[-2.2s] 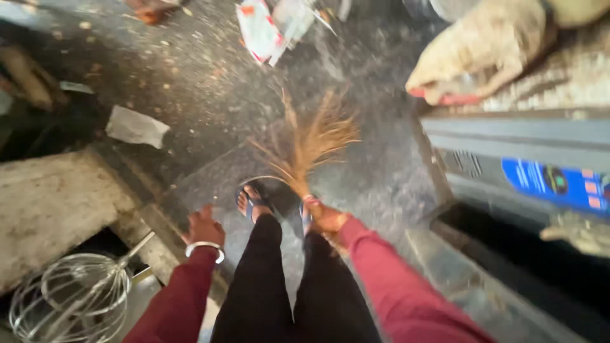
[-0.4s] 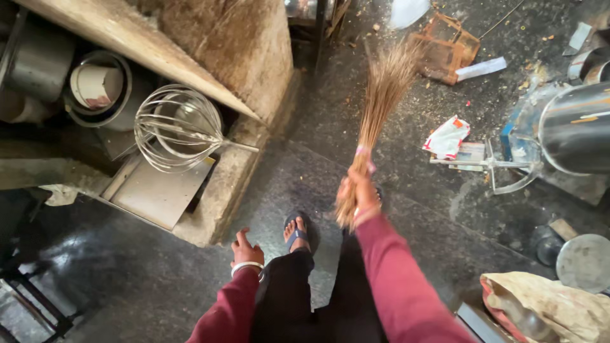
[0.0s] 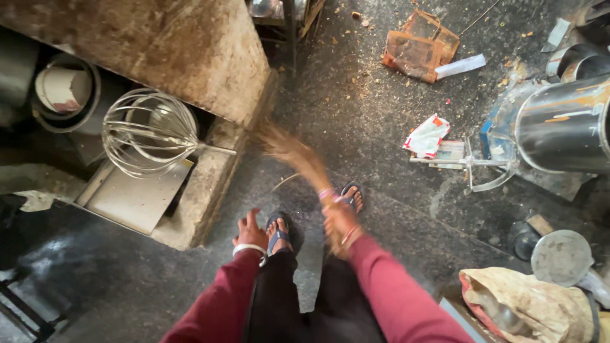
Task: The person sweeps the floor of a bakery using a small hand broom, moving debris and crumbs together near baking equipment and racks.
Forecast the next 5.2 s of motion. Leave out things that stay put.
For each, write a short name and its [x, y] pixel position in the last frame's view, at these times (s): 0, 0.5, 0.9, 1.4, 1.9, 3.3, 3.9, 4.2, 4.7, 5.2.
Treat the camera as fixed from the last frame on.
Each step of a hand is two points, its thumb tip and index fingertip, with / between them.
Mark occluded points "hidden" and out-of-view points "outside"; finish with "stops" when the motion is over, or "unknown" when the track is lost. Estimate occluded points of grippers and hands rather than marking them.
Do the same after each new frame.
straw hand broom: [313, 173] [345, 167] [359, 155] [358, 148] [443, 76] [463, 188] [500, 169] [499, 249] [493, 241] [492, 225]
left hand: [261, 231]/[256, 211] [288, 204]/[283, 181] [285, 217]/[282, 199] [334, 197]/[332, 175] [321, 210]/[321, 189] [422, 168]/[439, 143] [441, 67]/[466, 51] [447, 78]/[468, 66] [414, 162]/[416, 155] [435, 173]/[434, 159]
right hand: [326, 205]/[329, 211] [369, 230]/[366, 227] [384, 177]/[379, 186] [397, 212]/[391, 210] [430, 119]/[441, 102] [459, 275]/[462, 269] [474, 265]/[484, 269] [437, 329]/[436, 318] [449, 237]/[448, 244] [458, 216]/[459, 219]

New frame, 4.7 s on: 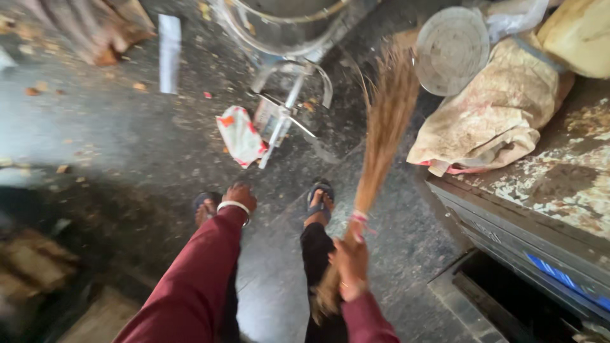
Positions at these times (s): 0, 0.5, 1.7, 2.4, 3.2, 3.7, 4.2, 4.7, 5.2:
straw hand broom: [372, 176] [359, 154] [268, 208] [119, 149] [164, 206] [364, 236] [258, 174] [345, 197] [278, 152]
metal mixer paddle: [287, 111] [292, 104] [73, 207] [95, 267] [104, 260] [67, 263] [136, 226] [316, 152] [376, 119]
white and red wrapper: [241, 136] [241, 136] [241, 136] [35, 108] outside stops
printed newspaper scrap: [271, 119] [271, 119] [271, 129] [49, 60] outside stops
left hand: [253, 197]/[248, 186] [292, 136]/[278, 126] [94, 228]/[91, 236] [120, 287]/[113, 300] [124, 269]/[123, 280] [93, 279]/[94, 277] [138, 270]/[133, 265] [315, 173]/[308, 181] [374, 136]/[367, 138]
right hand: [336, 243]/[347, 237] [323, 206]/[329, 201] [279, 321]/[290, 289] [149, 227]/[157, 203] [196, 249]/[197, 231] [348, 319]/[352, 295] [275, 244]/[268, 226] [398, 275]/[394, 254] [324, 233]/[313, 221]

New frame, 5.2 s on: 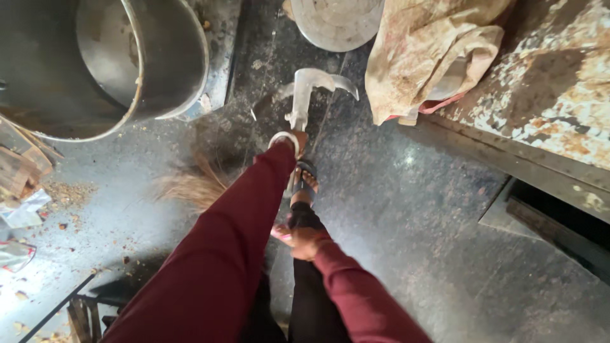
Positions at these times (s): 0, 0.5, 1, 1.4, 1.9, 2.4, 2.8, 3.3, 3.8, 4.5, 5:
straw hand broom: [221, 202] [233, 220] [228, 202] [143, 217] [94, 204] [63, 194] outside outside outside outside outside
metal mixer paddle: [299, 116] [279, 99] [266, 127] stops
brown greasy baking paper: [19, 164] [19, 164] [19, 164] [19, 164] [19, 164] [19, 164] [19, 164] [19, 164] [19, 164] [19, 164] outside
left hand: [304, 134]/[298, 141] [290, 171]/[282, 166] [194, 217]/[173, 210] [135, 305]/[123, 304] [99, 340]/[95, 339] [66, 317]/[64, 318] [15, 253]/[17, 256] outside outside [30, 319]/[25, 319] [46, 339]/[52, 338]
right hand: [296, 251]/[286, 241] [310, 261]/[308, 244] [307, 255]/[306, 238] [187, 261]/[187, 247] [137, 229]/[138, 214] [99, 230]/[109, 226] outside outside outside [13, 212]/outside [35, 238]/[21, 224]

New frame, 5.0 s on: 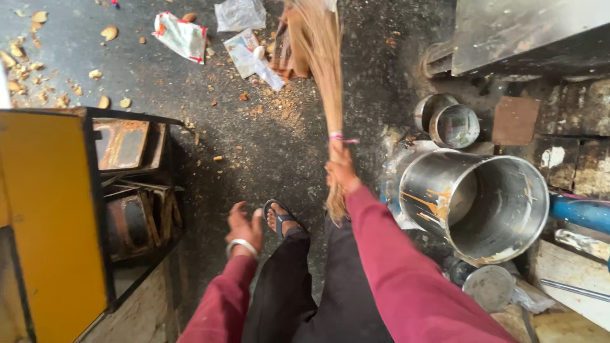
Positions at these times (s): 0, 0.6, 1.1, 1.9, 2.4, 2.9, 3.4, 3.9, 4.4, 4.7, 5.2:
straw hand broom: [333, 105] [262, 104] [361, 142] [400, 77] outside outside outside outside outside outside outside
brown greasy baking paper: [295, 46] [284, 26] outside outside outside outside outside outside outside outside outside
white paper strip: [264, 72] [242, 48] [207, 13] stops
printed newspaper scrap: [243, 53] [227, 44] [228, 18] stops
left hand: [260, 213]/[242, 203] [231, 241]/[217, 235] [264, 207]/[250, 204] [308, 97]/[291, 96] [322, 47]/[305, 48] [299, 39]/[288, 39] outside outside outside outside outside
right hand: [329, 167]/[334, 151] [271, 138]/[269, 136] [350, 179]/[351, 181] [371, 107]/[373, 110] [390, 49]/[391, 36] [340, 39]/[338, 33] [410, 12]/[414, 8] outside [383, 14]/[371, 3] outside outside

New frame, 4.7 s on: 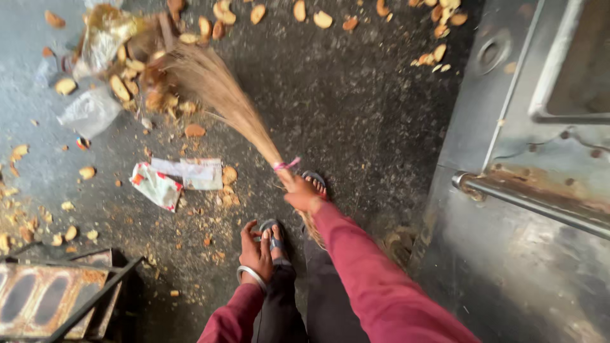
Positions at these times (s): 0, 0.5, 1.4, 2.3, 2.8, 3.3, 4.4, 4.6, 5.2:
straw hand broom: [259, 138] [422, 143] [452, 82] [440, 58] [333, 8] outside outside outside outside
brown greasy baking paper: [152, 48] [163, 60] stops
left hand: [266, 233]/[254, 223] [258, 178]/[247, 168] [361, 67]/[349, 62] [320, 6]/[310, 0] outside outside outside outside outside
right hand: [291, 199]/[294, 188] [396, 175]/[400, 175] [419, 110]/[424, 100] [384, 116]/[391, 106] [385, 82]/[384, 65] outside outside outside outside

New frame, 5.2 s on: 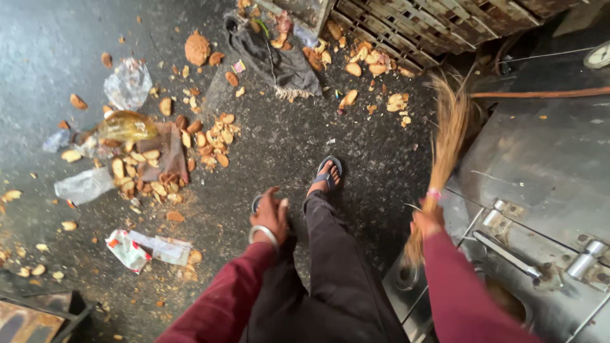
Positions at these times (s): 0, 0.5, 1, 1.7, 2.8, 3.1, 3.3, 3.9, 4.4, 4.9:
straw hand broom: [441, 171] [410, 207] [433, 144] [413, 157] [366, 171] [403, 119] [380, 136] [359, 122] [353, 120] [393, 127]
left hand: [284, 203]/[276, 190] [253, 224]/[243, 209] [282, 239]/[272, 228] [299, 230]/[289, 217] [286, 224]/[275, 212] [288, 226]/[277, 215] [290, 224]/[279, 213] [297, 222]/[286, 210] [267, 218]/[254, 209] [284, 205]/[272, 195]
right hand: [416, 212]/[421, 200] [402, 273]/[411, 262] [433, 179]/[436, 177] [405, 194]/[405, 186] [387, 229]/[387, 214] [416, 175]/[423, 155] [411, 186]/[414, 165] [379, 168]/[382, 150] [375, 159]/[373, 141] [409, 189]/[412, 168]

